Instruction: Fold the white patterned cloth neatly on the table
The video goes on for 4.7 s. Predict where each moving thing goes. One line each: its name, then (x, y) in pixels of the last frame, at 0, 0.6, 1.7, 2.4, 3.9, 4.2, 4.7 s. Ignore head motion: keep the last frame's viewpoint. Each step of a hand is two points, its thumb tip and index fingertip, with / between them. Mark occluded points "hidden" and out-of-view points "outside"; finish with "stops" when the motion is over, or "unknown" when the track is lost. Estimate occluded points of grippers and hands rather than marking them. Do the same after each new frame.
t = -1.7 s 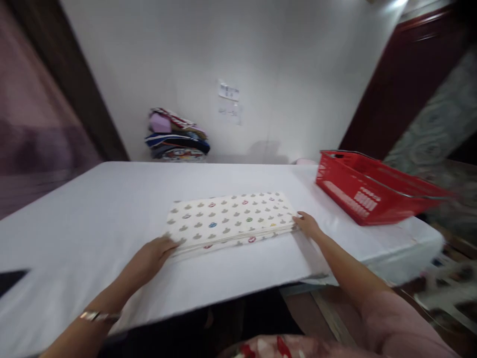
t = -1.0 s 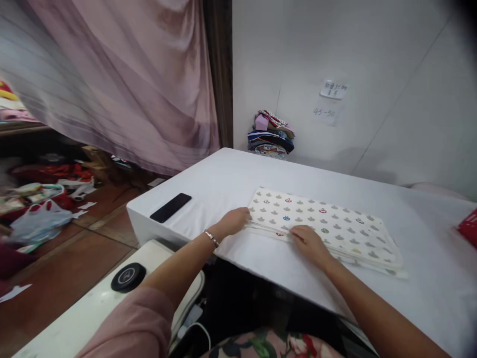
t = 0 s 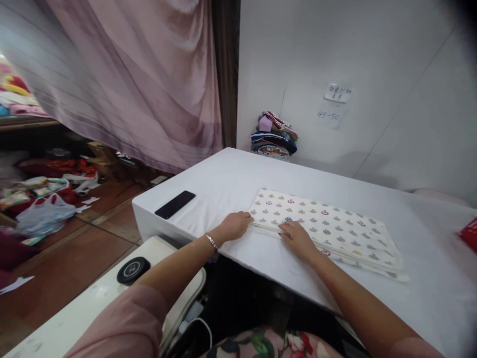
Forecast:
white patterned cloth: (323, 225) (323, 226) (319, 225) (307, 219) stops
left hand: (246, 225)/(252, 224) (248, 220)/(251, 221) (250, 223)/(258, 222) (249, 221)/(255, 219) (250, 221)/(255, 218) (251, 222)/(256, 219) (281, 228)/(286, 228)
right hand: (283, 233)/(277, 229) (283, 233)/(277, 230) (290, 237)/(281, 232) (321, 246)/(314, 239) (396, 260)/(396, 254) (395, 263)/(400, 249) (336, 248)/(327, 242)

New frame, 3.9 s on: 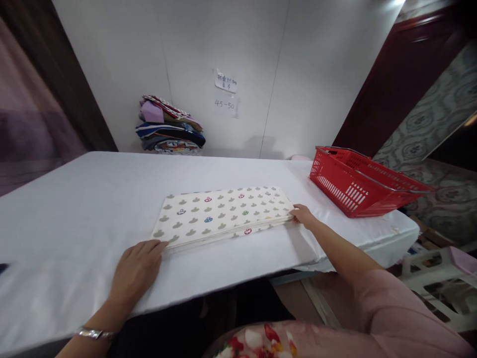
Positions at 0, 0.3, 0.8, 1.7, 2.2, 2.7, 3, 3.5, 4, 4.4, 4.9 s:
left hand: (156, 253)/(165, 244) (157, 254)/(167, 244) (201, 238)/(207, 234) (211, 238)/(214, 237) (186, 245)/(192, 238) (172, 228)/(171, 231) (184, 229)/(176, 218) (201, 210)/(193, 201) (200, 206)/(188, 199) (215, 207)/(209, 197) (212, 206)/(209, 198)
right hand: (289, 212)/(289, 208) (290, 215)/(290, 203) (255, 227)/(248, 225) (256, 229)/(246, 228) (270, 228)/(263, 224) (282, 213)/(276, 211) (269, 211)/(269, 204) (253, 202)/(253, 194) (246, 202)/(248, 194) (241, 201)/(244, 193) (216, 208)/(219, 198)

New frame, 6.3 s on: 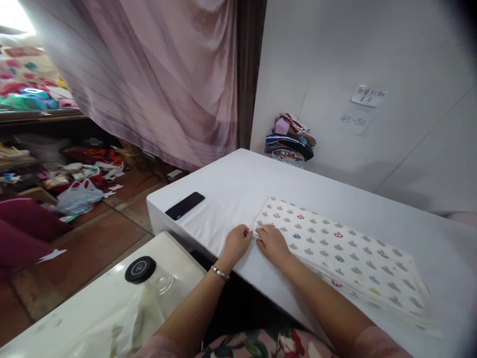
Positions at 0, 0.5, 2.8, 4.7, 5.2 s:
white patterned cloth: (331, 251) (328, 252) (322, 240) (328, 242) (327, 239)
left hand: (249, 232)/(249, 236) (250, 234)/(248, 234) (255, 226)/(251, 222) (265, 218)/(261, 225) (268, 209)/(267, 214)
right hand: (258, 239)/(256, 234) (257, 233)/(256, 237) (433, 292)/(430, 281) (310, 221)/(315, 213) unknown

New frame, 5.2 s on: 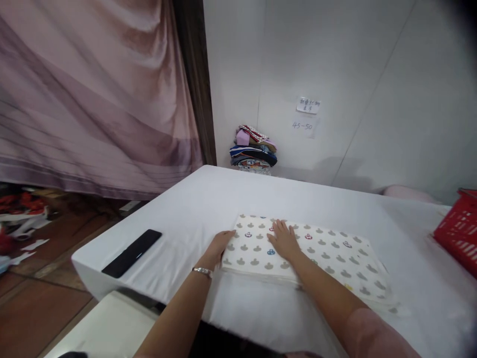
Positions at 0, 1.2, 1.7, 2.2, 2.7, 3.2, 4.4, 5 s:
white patterned cloth: (297, 252) (344, 249) (346, 254) (342, 255) (346, 258) (342, 259) (301, 238) (306, 247)
left hand: (238, 231)/(238, 235) (380, 234)/(372, 240) (358, 257)/(347, 238) (372, 277)/(362, 254) (353, 260)/(344, 246) (316, 245)/(302, 232) (323, 277)/(322, 280) (293, 263)/(294, 253)

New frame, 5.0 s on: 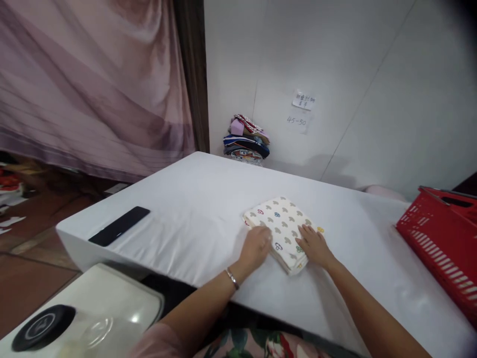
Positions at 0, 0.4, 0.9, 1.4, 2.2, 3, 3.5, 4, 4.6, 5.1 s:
left hand: (270, 240)/(272, 232) (249, 221)/(249, 212) (249, 219)/(252, 214) (246, 219)/(252, 213) (258, 235)/(271, 225) (261, 239)/(273, 226) (248, 222)/(249, 214) (247, 219)/(247, 212) (255, 240)/(260, 238) (256, 243)/(257, 247)
right hand: (298, 237)/(297, 227) (279, 256)/(276, 235) (295, 259)/(282, 242) (295, 262)/(279, 246) (279, 210)/(283, 201) (269, 207)/(271, 199) (282, 208)/(286, 201) (309, 234)/(312, 241) (259, 246)/(262, 235) (269, 270)/(267, 251)

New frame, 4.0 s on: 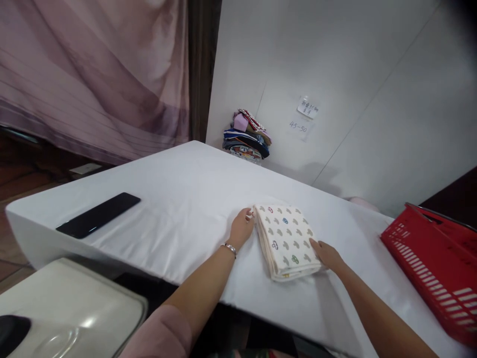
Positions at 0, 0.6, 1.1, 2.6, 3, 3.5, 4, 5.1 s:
left hand: (252, 219)/(252, 212) (261, 241)/(266, 240) (263, 245)/(263, 250) (270, 263)/(274, 263) (265, 249)/(266, 249) (264, 243)/(265, 240) (258, 217)/(261, 221) (261, 216)/(261, 219)
right hand: (311, 239)/(312, 246) (268, 249)/(269, 238) (278, 275)/(276, 255) (289, 264)/(284, 257) (291, 267)/(286, 257) (290, 264)/(285, 255) (287, 275)/(281, 266) (262, 209)/(261, 208)

